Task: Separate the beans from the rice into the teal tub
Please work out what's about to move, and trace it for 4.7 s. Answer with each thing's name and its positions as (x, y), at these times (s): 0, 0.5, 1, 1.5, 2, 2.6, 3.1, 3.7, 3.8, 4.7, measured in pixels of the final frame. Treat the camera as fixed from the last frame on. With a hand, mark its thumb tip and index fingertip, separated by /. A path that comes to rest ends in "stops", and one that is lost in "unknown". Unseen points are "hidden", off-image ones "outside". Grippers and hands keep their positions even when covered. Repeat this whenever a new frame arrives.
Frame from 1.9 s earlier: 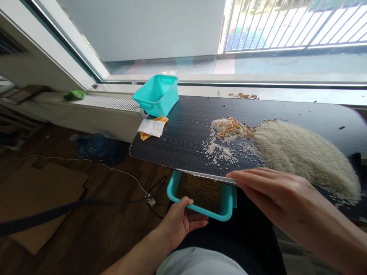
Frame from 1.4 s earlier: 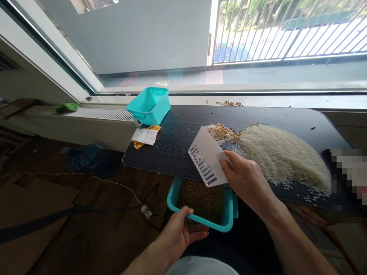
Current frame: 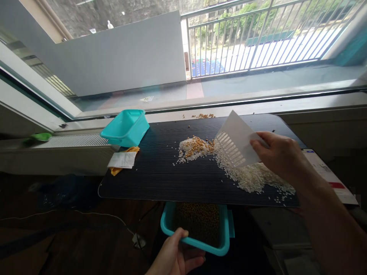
white slotted plastic scraper: (237, 141) (221, 136) (217, 144) (210, 153) (205, 156) (199, 156) (199, 169) (199, 166) (200, 169) (202, 177)
right hand: (246, 140)/(250, 140) (225, 137)/(228, 132) (227, 141)/(224, 142) (221, 152)/(218, 153) (217, 155)/(213, 150) (216, 156)/(212, 152) (219, 169)/(212, 164) (220, 168)/(214, 162) (220, 170)/(212, 165) (223, 178)/(214, 173)

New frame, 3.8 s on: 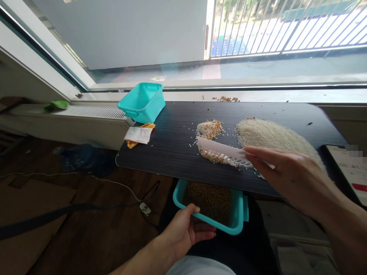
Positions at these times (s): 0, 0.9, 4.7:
white slotted plastic scraper: (225, 152) (228, 160) (263, 159)
right hand: (253, 155)/(240, 149) (256, 163)/(242, 158) (286, 159)/(280, 158)

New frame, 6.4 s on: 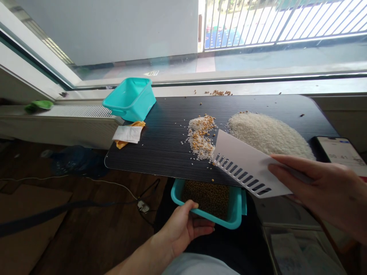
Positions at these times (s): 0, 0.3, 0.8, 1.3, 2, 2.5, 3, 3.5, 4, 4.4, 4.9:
teal tub with beans: (208, 202) (207, 202) (207, 202) (207, 200) (205, 200) (205, 201) (201, 201) stops
white slotted plastic scraper: (248, 164) (247, 166) (232, 166) (248, 151) (239, 156) (239, 163) (219, 174) (241, 162) (240, 149) (240, 139) (228, 151)
left hand: (197, 203)/(203, 204) (197, 203)/(203, 205) (196, 203)/(203, 205) (196, 202)/(200, 202) (195, 202)/(201, 203) (195, 202)/(201, 202) (192, 202)/(197, 202) stops
right hand: (273, 166)/(263, 164) (273, 170)/(264, 166) (252, 169)/(245, 165) (269, 150)/(264, 150) (258, 153)/(252, 153) (258, 162)/(250, 159) (238, 175)/(229, 168) (261, 165)/(257, 160) unknown

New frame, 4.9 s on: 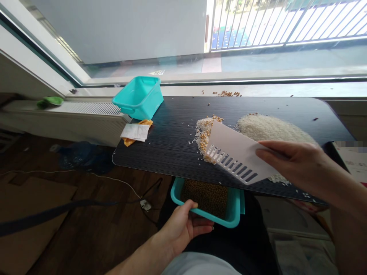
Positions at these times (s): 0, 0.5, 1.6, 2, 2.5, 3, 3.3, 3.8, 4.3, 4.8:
teal tub with beans: (206, 201) (206, 201) (206, 201) (205, 201) (195, 200) (194, 199) (177, 196) (200, 203) stops
white slotted plastic scraper: (238, 154) (240, 162) (233, 156) (230, 159) (215, 168) (193, 164) (189, 179) (258, 156) (246, 159) (237, 160)
left hand: (197, 203)/(201, 204) (196, 203)/(201, 203) (195, 203)/(200, 203) (195, 203)/(200, 203) (187, 204)/(191, 204) (185, 204)/(189, 204) (171, 205)/(174, 204) (190, 207)/(193, 208) (192, 205)/(196, 207) (192, 204)/(197, 205)
right hand: (255, 151)/(251, 151) (259, 161)/(254, 162) (250, 154)/(246, 153) (246, 157)/(242, 157) (232, 167)/(226, 165) (209, 160)/(203, 162) (204, 174)/(201, 180) (278, 158)/(275, 155) (265, 158)/(261, 158) (258, 160)/(254, 157)

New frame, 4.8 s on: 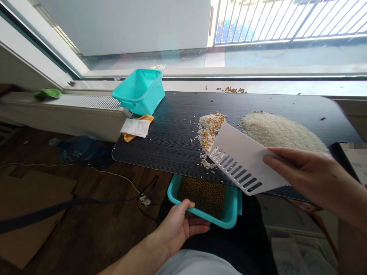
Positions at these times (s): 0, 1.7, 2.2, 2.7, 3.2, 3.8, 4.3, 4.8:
teal tub with beans: (204, 200) (167, 188) (193, 200) (203, 201) (203, 201) (202, 201) (197, 199) (188, 195)
white slotted plastic scraper: (242, 159) (267, 138) (208, 170) (265, 142) (242, 135) (216, 140) (215, 144) (213, 147)
left hand: (193, 202)/(198, 203) (162, 196)/(162, 195) (183, 204)/(187, 206) (192, 203)/(195, 205) (192, 203)/(198, 205) (191, 203)/(197, 205) (187, 202)/(193, 205) (179, 200)/(183, 200)
right hand: (265, 160)/(259, 157) (292, 138)/(292, 134) (225, 170)/(220, 171) (288, 141)/(284, 141) (263, 134)/(256, 133) (234, 137)/(231, 138) unknown

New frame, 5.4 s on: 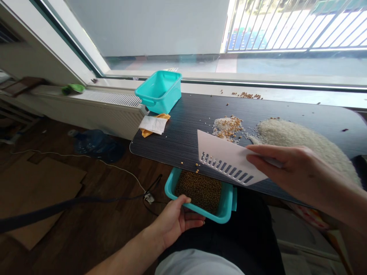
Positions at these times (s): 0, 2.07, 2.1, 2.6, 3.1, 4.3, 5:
teal tub with beans: (200, 195) (209, 199) (209, 199) (209, 199) (207, 199) (196, 194) (211, 201)
white slotted plastic scraper: (229, 159) (246, 160) (247, 160) (247, 160) (242, 164) (232, 166) (248, 139)
left hand: (190, 198)/(194, 199) (197, 202)/(203, 204) (198, 202)/(203, 204) (197, 201)/(203, 204) (196, 201)/(202, 202) (188, 200)/(191, 201) (201, 203)/(205, 205)
right hand: (248, 156)/(241, 154) (268, 159)/(262, 156) (268, 160)/(262, 156) (268, 160)/(260, 159) (264, 165)/(259, 161) (257, 173)/(248, 170) (279, 138)/(264, 138)

